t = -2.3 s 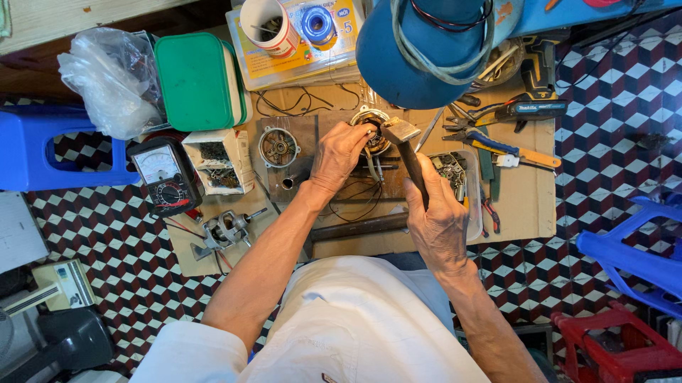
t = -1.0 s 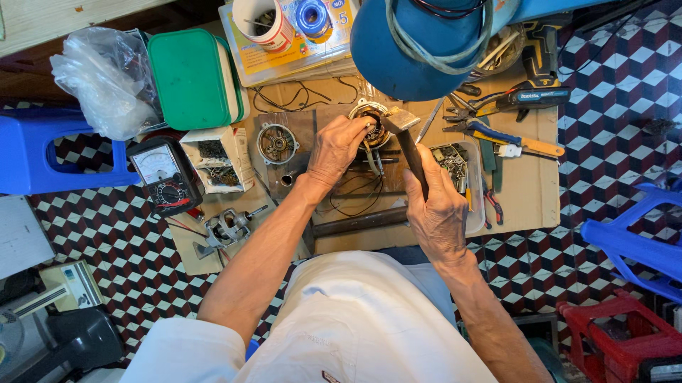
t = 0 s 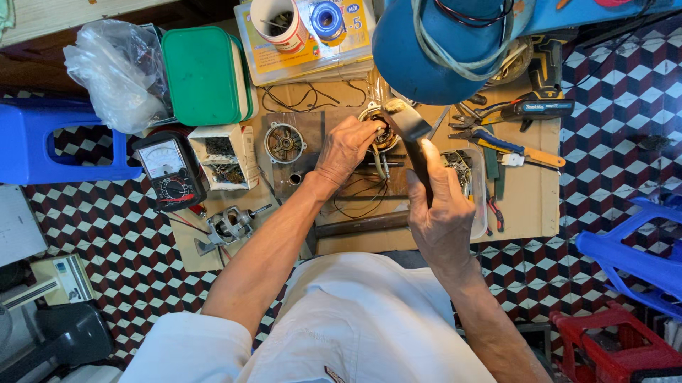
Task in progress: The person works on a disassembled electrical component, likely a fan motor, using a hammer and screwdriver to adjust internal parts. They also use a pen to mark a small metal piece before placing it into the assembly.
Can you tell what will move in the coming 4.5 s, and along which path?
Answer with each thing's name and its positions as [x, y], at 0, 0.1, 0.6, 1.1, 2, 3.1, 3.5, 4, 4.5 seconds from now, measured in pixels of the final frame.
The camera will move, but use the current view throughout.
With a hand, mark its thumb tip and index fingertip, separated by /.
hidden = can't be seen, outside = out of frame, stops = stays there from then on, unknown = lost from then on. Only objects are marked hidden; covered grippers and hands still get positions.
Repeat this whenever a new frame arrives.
wooden-handled hammer: [418, 160] [421, 162] [417, 158] [421, 164] [409, 153] [422, 159] [425, 163] [471, 211] [457, 199]
small metal punch rod: [380, 128] [380, 128] hidden hidden hidden [382, 127] [385, 125] [357, 169] [336, 184]
left hand: [377, 133]/[382, 123] [379, 133]/[381, 124] [379, 135]/[383, 125] [378, 134]/[380, 128] [376, 134]/[380, 126] [379, 133]/[384, 125] [379, 133]/[386, 122] [349, 171]/[348, 163] [342, 190]/[348, 188]
right hand: [411, 174]/[426, 146] [411, 179]/[425, 149] [411, 178]/[425, 147] [415, 185]/[428, 158] [408, 175]/[418, 147] [416, 178]/[427, 157] [423, 183]/[430, 160] [463, 221]/[485, 208] [358, 158]/[402, 106]

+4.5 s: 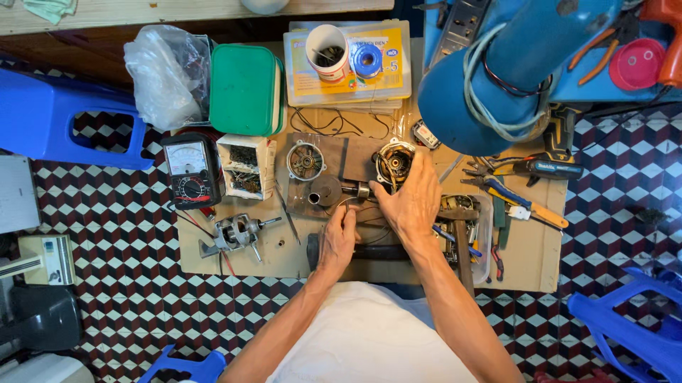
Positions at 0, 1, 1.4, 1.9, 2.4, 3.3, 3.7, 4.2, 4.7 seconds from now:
fan motor stator housing with wires: [395, 163] [455, 198] [453, 201] [448, 200] [438, 199] [442, 201] [438, 199] [430, 198] [401, 165]
small metal punch rod: [346, 207] [389, 193] hidden hidden hidden hidden hidden hidden [337, 209]
left hand: [351, 213]/[356, 213] [406, 195]/[407, 182] [435, 206]/[431, 183] [433, 204]/[431, 184] [424, 206]/[426, 189] [435, 214]/[429, 203] [432, 209]/[416, 199] [425, 204]/[410, 197] [342, 216]/[344, 207]
right hand: [373, 186]/[423, 147] [484, 207]/[466, 190] [486, 200]/[459, 183] [475, 202]/[449, 186] [466, 200]/[438, 188] [474, 198]/[446, 186] [467, 196]/[437, 187] [458, 195]/[429, 186] [387, 176]/[426, 147]

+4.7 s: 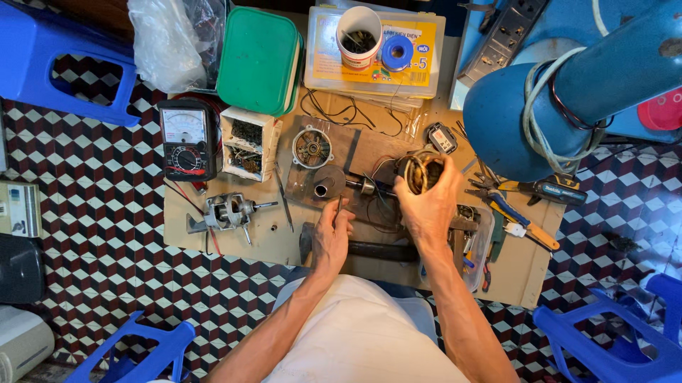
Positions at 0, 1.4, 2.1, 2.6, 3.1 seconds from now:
fan motor stator housing with wires: [420, 172] [410, 167] [420, 190] stops
small metal punch rod: [339, 203] hidden [343, 215] [322, 249] [319, 253]
left hand: [343, 212]/[346, 202] [382, 237]/[385, 238] [338, 205]/[347, 204] [320, 245]/[319, 236] [328, 254]/[326, 247]
right hand: [399, 180]/[445, 156] [379, 172]/[440, 151] [482, 309]/[494, 299] [472, 281]/[476, 270] [447, 280]/[454, 262]

